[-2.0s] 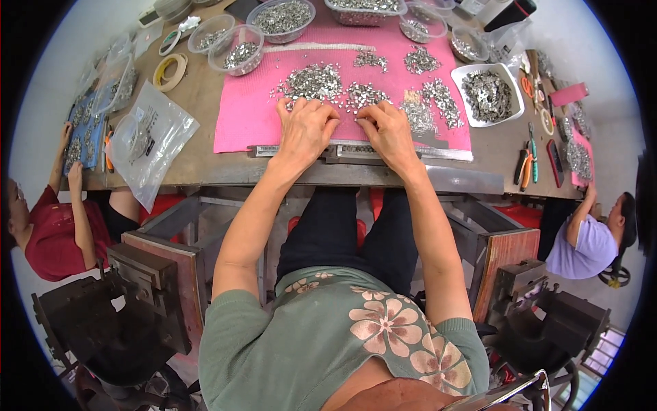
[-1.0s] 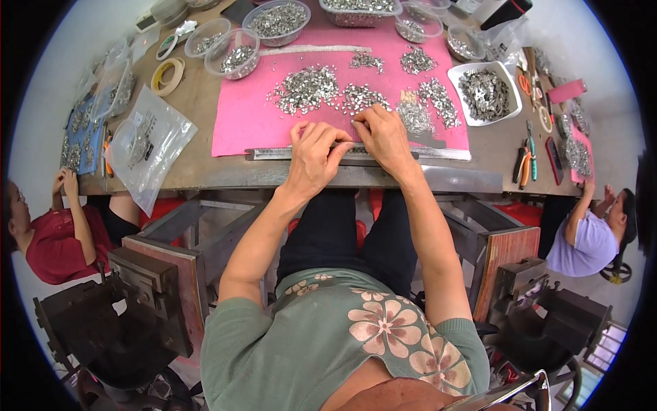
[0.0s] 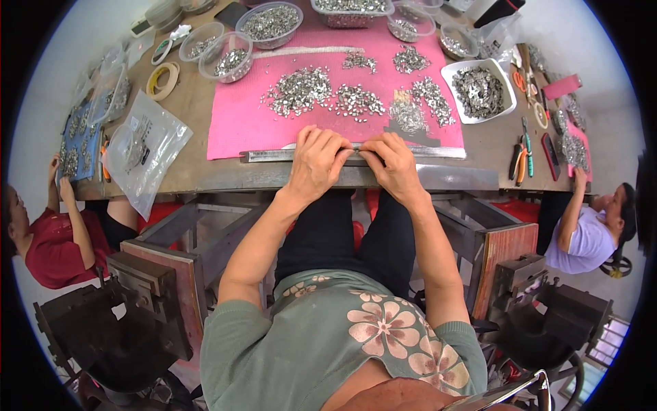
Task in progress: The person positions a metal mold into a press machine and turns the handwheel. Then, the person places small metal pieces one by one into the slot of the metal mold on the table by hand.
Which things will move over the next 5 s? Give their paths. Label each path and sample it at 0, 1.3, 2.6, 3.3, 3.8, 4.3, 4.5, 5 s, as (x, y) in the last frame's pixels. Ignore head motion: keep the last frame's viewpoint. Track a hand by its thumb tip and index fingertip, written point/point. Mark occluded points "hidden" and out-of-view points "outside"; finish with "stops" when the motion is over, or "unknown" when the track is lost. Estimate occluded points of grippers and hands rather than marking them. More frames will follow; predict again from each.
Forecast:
left hand: (347, 151)/(344, 147) (340, 129)/(336, 123) (349, 124)/(345, 120) (358, 146)/(355, 141) (362, 153)/(362, 146) (373, 156)/(374, 147) (370, 153)/(370, 146) (353, 125)/(353, 121)
right hand: (366, 151)/(367, 146) (377, 128)/(376, 121) (367, 127)/(369, 121) (378, 143)/(382, 139) (380, 154)/(380, 146) (389, 136)/(387, 130) (375, 123)/(373, 117) (384, 131)/(385, 126)

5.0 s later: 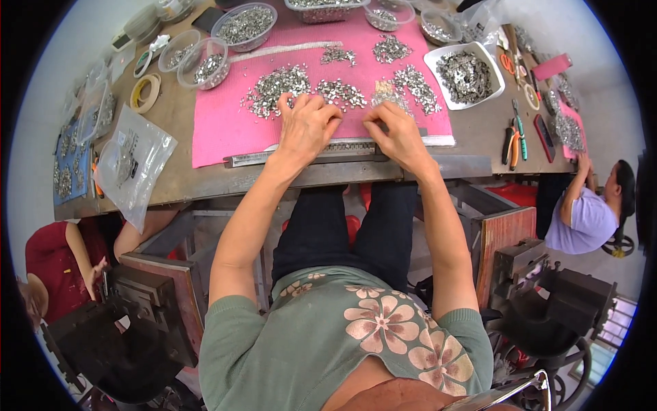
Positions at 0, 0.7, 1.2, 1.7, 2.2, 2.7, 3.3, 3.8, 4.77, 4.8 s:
long hinged metal mold: (346, 150) (346, 150) (341, 151) (325, 152) (337, 157) (369, 153) stops
left hand: (337, 120)/(336, 116) (351, 149)/(349, 139) (299, 152)/(291, 134) (251, 166)/(242, 150) (320, 181)/(323, 153) (355, 163)/(358, 144) (351, 68)/(344, 66) (341, 73)/(339, 72) (353, 142)/(352, 140) (354, 145)/(354, 142)
right hand: (368, 124)/(369, 119) (374, 146)/(374, 138) (376, 143)/(376, 137) (353, 147)/(360, 136) (371, 141)/(375, 130) (389, 161)/(389, 154) (381, 65)/(384, 62) (370, 62)/(372, 60) (366, 126)/(371, 124) (366, 126)/(371, 124)

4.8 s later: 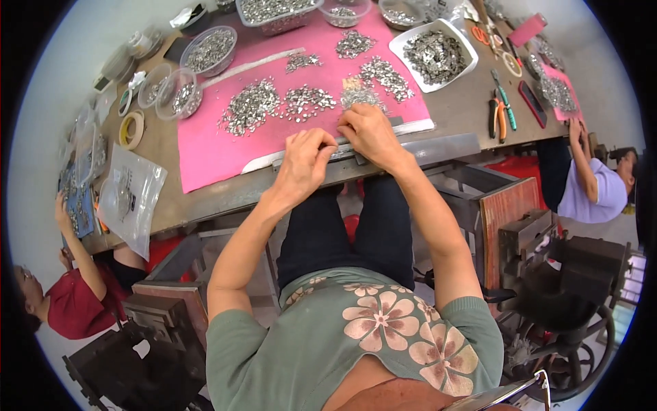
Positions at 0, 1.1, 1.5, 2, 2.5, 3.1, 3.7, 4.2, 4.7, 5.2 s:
long hinged metal mold: (339, 153) (327, 156) (324, 157) (323, 154) (314, 159) stops
left hand: (329, 147)/(329, 144) (332, 161)/(329, 137) (332, 162)/(327, 138) (333, 161)/(327, 139) (313, 101)/(312, 91) (303, 63)/(302, 61) (308, 71)/(305, 68) (314, 93)/(312, 90) (320, 135)/(319, 133) (320, 146)/(321, 143)
right hand: (340, 126)/(344, 123) (348, 147)/(350, 145) (348, 152)/(347, 148) (352, 161)/(345, 146) (347, 95)/(343, 88) (326, 70)/(329, 67) (336, 123)/(339, 122) (341, 127)/(345, 125) (343, 147)/(344, 143) (342, 156)/(340, 150)

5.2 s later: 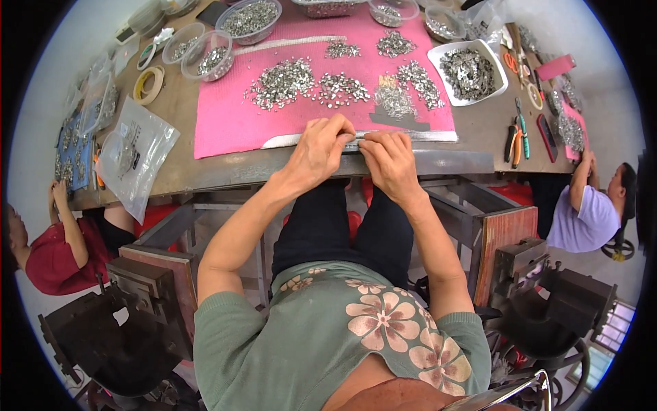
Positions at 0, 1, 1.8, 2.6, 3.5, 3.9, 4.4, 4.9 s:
left hand: (346, 136)/(347, 133) (373, 130)/(391, 97) (380, 123)/(379, 119) (341, 136)/(340, 131) (356, 143)/(354, 139) (354, 143)/(352, 139) (355, 144)/(354, 141) (356, 152)/(354, 138)
right hand: (366, 150)/(365, 143) (400, 135)/(400, 111) (407, 133)/(409, 125) (373, 144)/(376, 141) (393, 144)/(393, 137) (393, 124)/(393, 117) (386, 129)/(389, 128) (371, 143)/(374, 143)

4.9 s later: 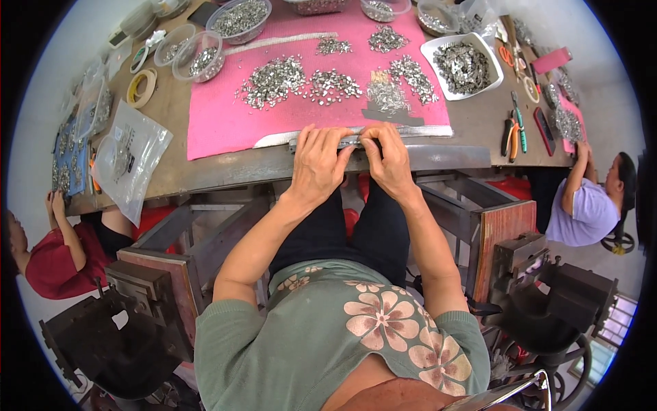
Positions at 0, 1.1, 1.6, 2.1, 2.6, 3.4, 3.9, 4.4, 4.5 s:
long hinged metal mold: (347, 142) (321, 142) stops
left hand: (350, 148)/(347, 133) (264, 97)/(254, 79) (284, 93)/(270, 66) (263, 91)/(258, 67) (251, 76)/(258, 66) (266, 90)/(264, 88) (290, 119)/(293, 113) (284, 123)/(282, 119) (287, 125)/(284, 121)
right hand: (365, 138)/(368, 138) (364, 144)/(363, 139) (294, 76)/(282, 61) (296, 82)/(282, 73) (283, 61)/(283, 60) (320, 119)/(320, 116) (326, 141)/(326, 135) stops

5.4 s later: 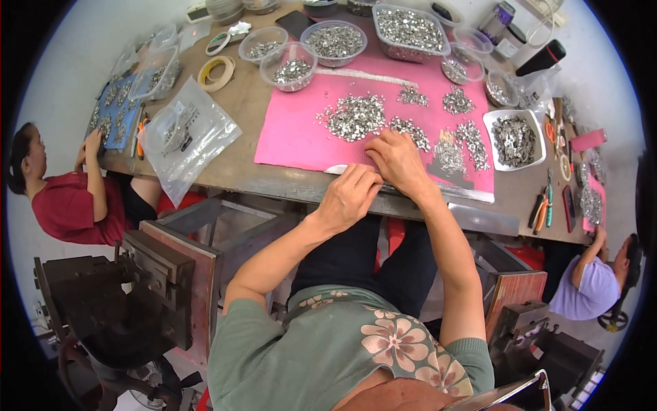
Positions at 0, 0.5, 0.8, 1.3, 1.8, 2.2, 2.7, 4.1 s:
left hand: (375, 185)/(375, 180) (371, 181)/(371, 175) (374, 182)/(374, 177) (376, 184)/(376, 177) (373, 182)/(374, 175) (373, 182)/(374, 176) (375, 184)/(376, 177) (357, 140)/(356, 136)
right hand: (370, 153)/(371, 149) (388, 158)/(390, 155) (394, 182)/(396, 178) (390, 185)/(394, 180) (390, 184)/(394, 179) (389, 183)/(393, 180) (391, 183)/(396, 180) (378, 128)/(378, 126)

